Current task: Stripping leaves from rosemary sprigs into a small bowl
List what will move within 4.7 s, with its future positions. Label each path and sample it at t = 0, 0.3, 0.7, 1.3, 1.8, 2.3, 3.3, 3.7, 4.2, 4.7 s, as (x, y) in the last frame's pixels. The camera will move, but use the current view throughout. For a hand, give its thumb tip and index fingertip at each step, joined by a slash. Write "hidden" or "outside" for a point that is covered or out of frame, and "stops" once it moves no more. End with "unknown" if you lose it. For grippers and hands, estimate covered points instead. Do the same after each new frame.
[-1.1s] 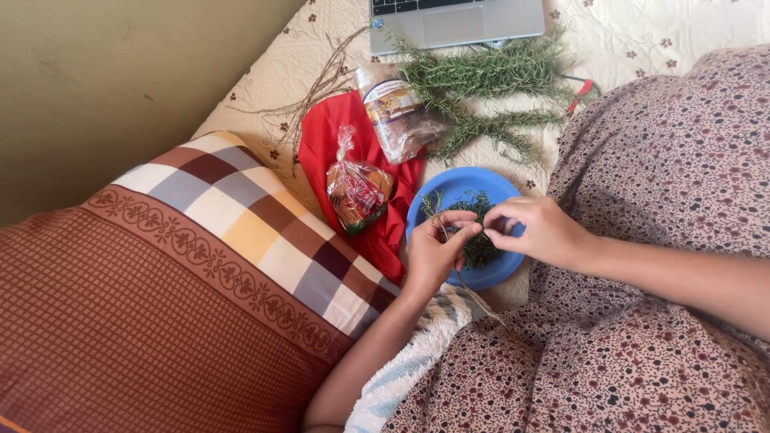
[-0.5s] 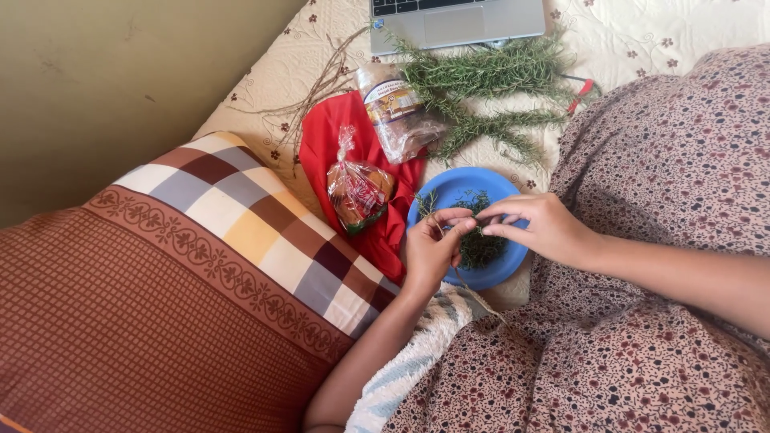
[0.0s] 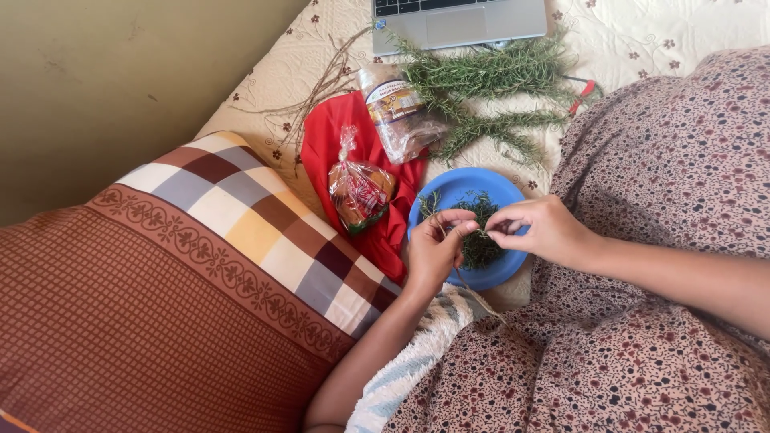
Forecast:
left hand: (474, 223)/(470, 216) (465, 216)/(461, 211) (473, 222)/(464, 216) (479, 225)/(468, 222) (484, 229)/(479, 221) (484, 231)/(484, 232) (478, 224)/(476, 225) (481, 233)/(481, 235) (475, 225)/(470, 220) (480, 225)/(481, 233)
right hand: (493, 233)/(487, 227) (500, 213)/(493, 213) (490, 237)/(485, 216) (488, 235)/(483, 223) (497, 230)/(489, 223) (493, 220)/(488, 220) (492, 223)/(486, 217) (495, 221)/(495, 224) (495, 216)/(489, 214) (493, 230)/(485, 220)

